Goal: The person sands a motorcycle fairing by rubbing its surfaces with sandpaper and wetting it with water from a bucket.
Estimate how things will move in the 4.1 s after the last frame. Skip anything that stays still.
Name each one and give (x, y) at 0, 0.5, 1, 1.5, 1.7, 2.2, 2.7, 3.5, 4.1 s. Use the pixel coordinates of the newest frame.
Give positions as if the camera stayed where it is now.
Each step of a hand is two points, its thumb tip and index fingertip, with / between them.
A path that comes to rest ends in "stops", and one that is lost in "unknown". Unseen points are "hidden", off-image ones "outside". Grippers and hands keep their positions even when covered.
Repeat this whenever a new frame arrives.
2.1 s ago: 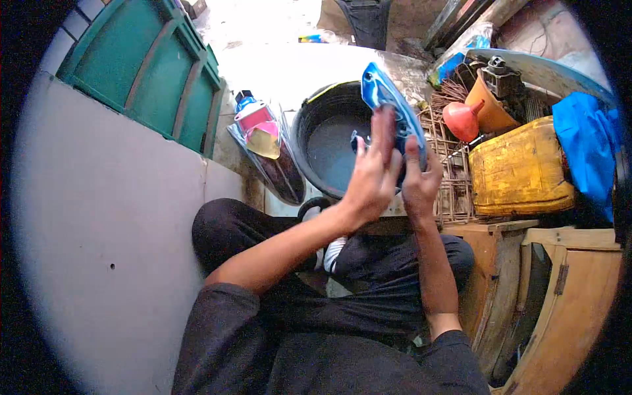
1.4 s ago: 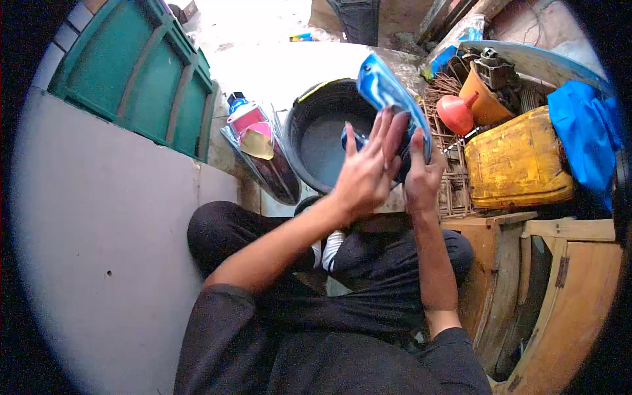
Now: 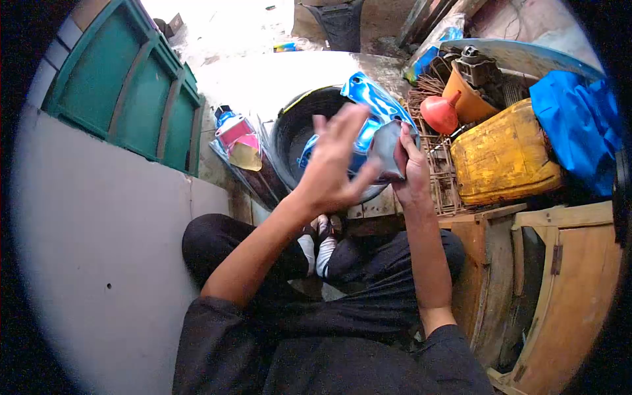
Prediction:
blue U-shaped motorcycle fairing: (370, 123) (340, 117) (311, 126) (322, 134) (319, 137) (319, 139) (323, 141) (326, 147) (324, 141)
piece of sandpaper: (390, 151) (360, 143) (336, 137) (352, 128) (345, 135) (344, 146) (342, 154) (354, 119) (337, 139)
left hand: (373, 160)/(354, 106) (322, 104)/(343, 101) (287, 99)/(310, 93) (289, 94)/(322, 93) (288, 96)/(316, 92) (282, 96)/(306, 88) (295, 99)/(317, 95) (295, 101)/(315, 95) (305, 103)/(321, 98)
right hand: (404, 127)/(395, 122) (382, 132)/(391, 120) (328, 181)/(332, 131) (335, 188)/(344, 122) (329, 194)/(337, 128) (334, 196)/(332, 139) (346, 168)/(343, 146) (355, 147)/(348, 126) (349, 162)/(335, 139)

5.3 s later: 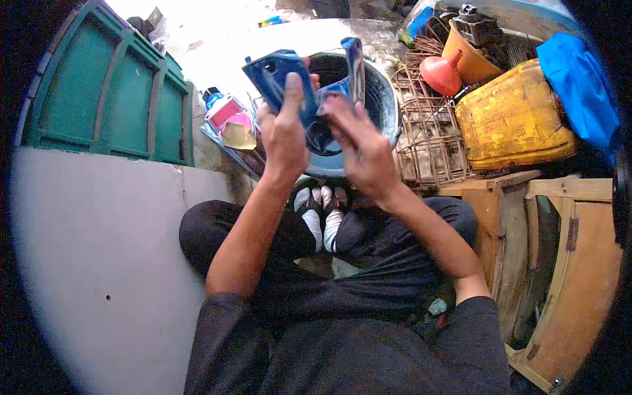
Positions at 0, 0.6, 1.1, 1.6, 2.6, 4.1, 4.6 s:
blue U-shaped motorcycle fairing: (310, 104) (316, 114) (321, 115) (313, 110) (297, 106) (292, 101) (314, 119)
piece of sandpaper: (333, 105) (342, 95) (345, 89) (332, 104) (346, 87) (347, 97) (375, 62)
left hand: (294, 75)/(307, 66) (295, 74)/(307, 67) (300, 78)/(311, 69) (287, 77)/(300, 69) (244, 88)/(263, 77) (236, 73)/(262, 65) (260, 69)/(285, 67)
right hand: (343, 128)/(328, 103) (346, 114)/(333, 94) (346, 120)/(333, 96) (346, 125)/(336, 104) (348, 133)/(333, 111) (362, 115)/(350, 97) (377, 83)/(370, 67)

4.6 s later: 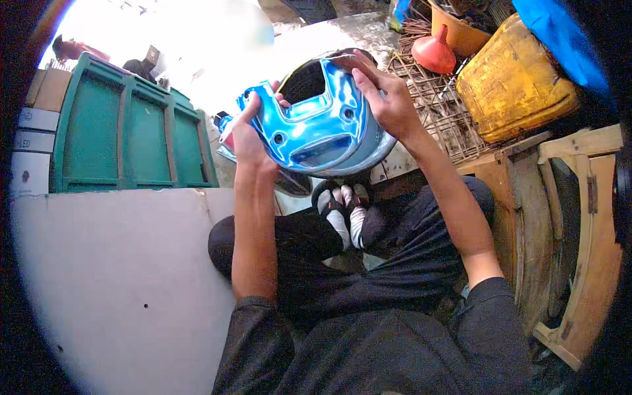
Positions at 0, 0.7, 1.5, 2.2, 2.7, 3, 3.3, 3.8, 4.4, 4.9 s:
blue U-shaped motorcycle fairing: (308, 126) (306, 136) (315, 147) (310, 140) (310, 139) (315, 140) (316, 141) (313, 139) (301, 134) (307, 137)
piece of sandpaper: (348, 61) (335, 76) (351, 65) (334, 73) (323, 81) (348, 71) (344, 72) (342, 70) (322, 91) (355, 65)
left hand: (248, 93)/(271, 85) (256, 89)/(280, 83) (280, 92)/(299, 92) (286, 95)/(302, 95) (281, 92)/(298, 89) (282, 93)/(299, 90) (283, 94)/(299, 91) (270, 93)/(288, 88) (256, 91)/(278, 84) (251, 92)/(277, 82)
right hand: (354, 81)/(345, 67) (346, 100)/(336, 83) (346, 86)/(342, 71) (340, 90)/(335, 79) (338, 94)/(329, 82) (349, 82)/(345, 69) (343, 93)/(336, 82) (342, 96)/(339, 79) (337, 106)/(329, 88) (360, 82)/(357, 68)

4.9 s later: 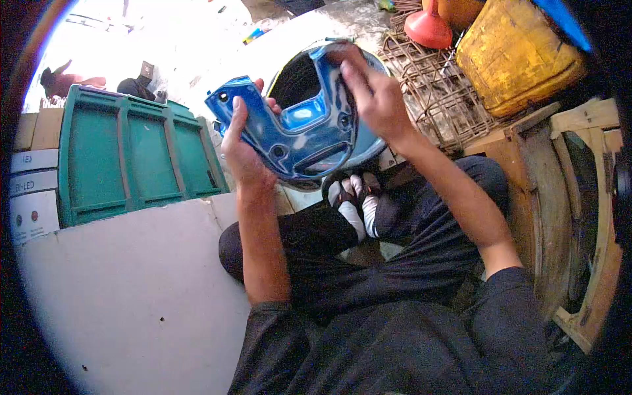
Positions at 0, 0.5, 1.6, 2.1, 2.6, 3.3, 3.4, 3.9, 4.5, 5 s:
piece of sandpaper: (338, 52) (332, 55) (348, 46) (363, 38) (356, 44) (306, 75) (321, 59) (300, 80) (309, 70) (303, 78)
left hand: (232, 99)/(259, 84) (229, 100)/(255, 83) (236, 100)/(261, 85) (217, 102)/(243, 82) (217, 104)/(243, 84) (231, 103)/(253, 87) (234, 99)/(260, 84) (207, 108)/(259, 85) (207, 110)/(255, 86) (206, 111)/(254, 87)
right hand: (345, 70)/(342, 55) (345, 68)/(342, 52) (344, 64)/(344, 53) (358, 54)/(353, 49) (354, 59)/(351, 49) (327, 95)/(318, 74) (332, 83)/(324, 65) (323, 101)/(311, 79) (326, 93)/(315, 77) (324, 98)/(313, 77)

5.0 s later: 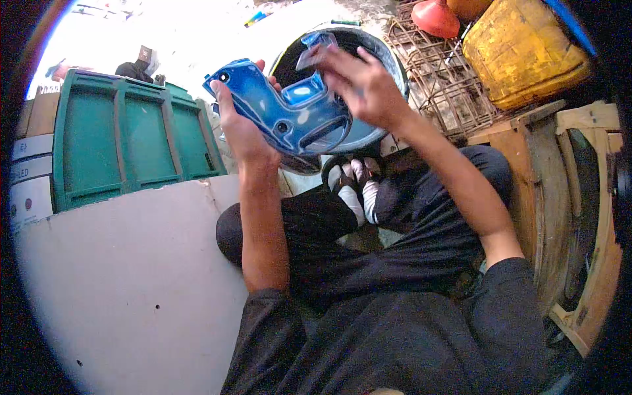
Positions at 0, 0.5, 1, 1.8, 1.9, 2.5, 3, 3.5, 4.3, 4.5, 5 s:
blue U-shaped motorcycle fairing: (294, 113) (291, 110) (298, 112) (307, 116) (306, 117) (307, 116) (310, 117) (309, 119) stops
piece of sandpaper: (310, 56) (308, 68) (314, 57) (357, 53) (357, 55) (352, 54) (353, 58) (347, 67) (355, 51) (345, 62) (349, 60)
left hand: (209, 86)/(259, 63) (215, 90)/(252, 68) (217, 85)/(260, 64) (223, 76)/(273, 61) (221, 76)/(273, 60) (219, 80)/(270, 63) (225, 80)/(275, 64) (224, 78)/(277, 63) (217, 84)/(267, 64) stops
right hand: (331, 77)/(321, 55) (328, 77)/(315, 60) (332, 84)/(318, 63) (345, 57)/(342, 42) (344, 61)/(339, 47) (343, 62)/(343, 55) (344, 65)/(341, 58) (346, 67)/(338, 59) (355, 61)/(345, 51) (347, 63)/(341, 58) (349, 65)/(341, 58)

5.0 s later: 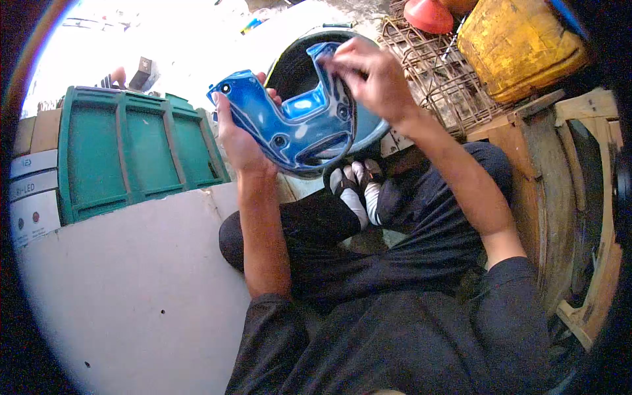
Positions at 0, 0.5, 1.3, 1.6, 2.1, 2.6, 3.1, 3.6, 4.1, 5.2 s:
piece of sandpaper: (338, 65) (335, 63) (353, 47) (353, 49) (351, 54) (351, 53) (337, 69) (341, 64) (347, 51) (341, 62)
left hand: (212, 95)/(260, 74) (208, 97)/(255, 76) (205, 102)/(249, 75) (200, 106)/(240, 79) (201, 104)/(243, 77) (209, 94)/(261, 71) (209, 93)/(261, 73) (214, 92)/(267, 73) (209, 95)/(259, 73) (209, 95)/(259, 74)
right hand: (337, 70)/(329, 64) (337, 73)/(325, 63) (344, 56)/(336, 45) (344, 64)/(333, 52) (342, 72)/(328, 61) (348, 60)/(335, 49) (342, 69)/(330, 58) (342, 62)/(333, 50) stops

